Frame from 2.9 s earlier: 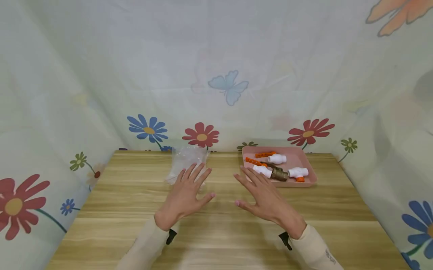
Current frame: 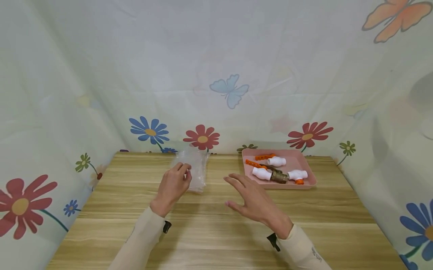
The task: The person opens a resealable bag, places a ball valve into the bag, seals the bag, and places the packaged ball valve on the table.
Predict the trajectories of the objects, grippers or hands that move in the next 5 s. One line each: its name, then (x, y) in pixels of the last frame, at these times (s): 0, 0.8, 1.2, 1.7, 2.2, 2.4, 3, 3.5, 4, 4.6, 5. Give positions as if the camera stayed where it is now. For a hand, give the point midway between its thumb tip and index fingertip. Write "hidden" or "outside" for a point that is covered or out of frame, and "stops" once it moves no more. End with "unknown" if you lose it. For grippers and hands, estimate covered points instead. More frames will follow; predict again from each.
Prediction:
clear resealable bag with red zip line: (190, 168) (197, 164) (209, 165) (219, 167) (221, 167) (221, 169) (224, 174) (228, 175) (226, 182) (221, 194) (219, 195)
left hand: (193, 170) (204, 169) (214, 171) (222, 175) (227, 177) (228, 179) (220, 179) (215, 180) (216, 178) (215, 180) (213, 181)
right hand: (228, 189) (229, 176) (228, 175) (230, 175) (236, 175) (238, 177) (247, 177) (252, 177) (241, 180) stops

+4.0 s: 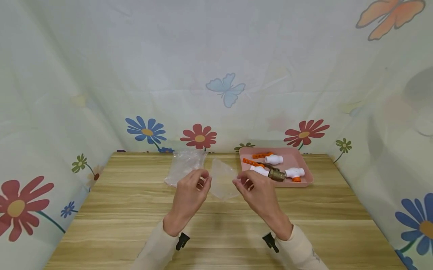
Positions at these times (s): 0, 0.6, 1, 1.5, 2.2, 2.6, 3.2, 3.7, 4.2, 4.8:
clear resealable bag with red zip line: (223, 180) (218, 193) (217, 193) (214, 194) stops
right hand: (238, 179) (235, 183) (236, 181) (249, 166) (259, 157) (257, 156) (255, 155) (250, 158) stops

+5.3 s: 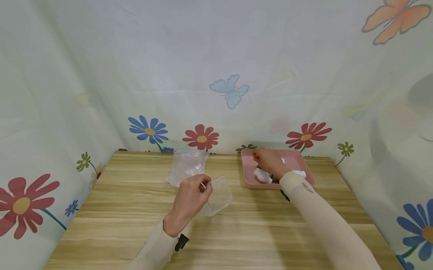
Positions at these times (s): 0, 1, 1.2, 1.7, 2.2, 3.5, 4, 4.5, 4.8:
white ball valve with orange handle: (261, 173) (264, 164) (267, 165) (269, 160) (266, 156) (243, 173) (233, 183) (230, 189) (228, 192)
left hand: (215, 182) (214, 181) (214, 181) (215, 180) (216, 179) (221, 176) stops
right hand: (257, 158) (267, 152) (269, 150) (275, 144) (277, 139) (251, 156) (238, 166) (234, 172) (231, 177)

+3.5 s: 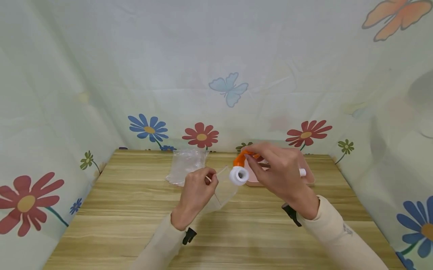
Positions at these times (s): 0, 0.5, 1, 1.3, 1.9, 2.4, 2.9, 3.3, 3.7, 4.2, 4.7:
white ball valve with orange handle: (239, 173) (230, 182) (227, 187) (225, 190) (224, 194) (221, 203) (222, 201) (216, 198) (215, 195) (215, 192) (217, 196)
left hand: (220, 174) (220, 173) (221, 173) (222, 174) (223, 173) (224, 175) (221, 173) (216, 170) (213, 167) stops
right hand: (248, 155) (236, 165) (232, 171) (229, 175) (228, 182) (228, 183) (229, 183) (232, 180) (236, 186) (231, 189) (233, 183)

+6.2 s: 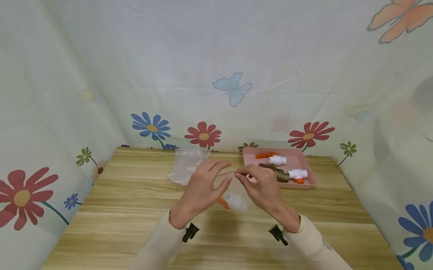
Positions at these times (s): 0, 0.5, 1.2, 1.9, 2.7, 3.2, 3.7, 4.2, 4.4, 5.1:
left hand: (235, 171) (235, 177) (235, 178) (232, 179) (228, 182) (228, 183) (224, 182) (223, 183) stops
right hand: (239, 174) (236, 176) (236, 176) (239, 176) (242, 176) (243, 176) (244, 175) (246, 173) stops

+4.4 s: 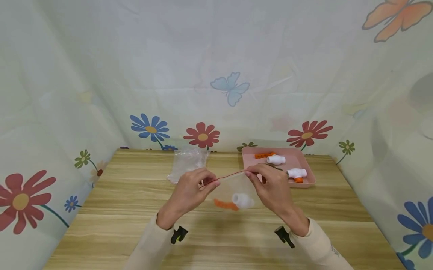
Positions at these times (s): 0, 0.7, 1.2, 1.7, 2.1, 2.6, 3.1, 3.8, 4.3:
clear resealable bag with red zip line: (232, 192) (231, 192) (233, 193) (232, 192) (237, 190) (232, 190) (227, 185) (228, 181) (227, 178)
white ball valve with orange handle: (239, 201) (238, 203) (241, 202) (240, 202) (246, 199) (237, 200) (225, 196) (227, 190) (228, 189)
left hand: (222, 184) (219, 183) (216, 184) (216, 182) (214, 182) (212, 177) (210, 169) (213, 165) (213, 160)
right hand: (247, 172) (248, 172) (252, 171) (253, 171) (258, 168) (259, 169) (256, 168) (253, 164) (252, 159)

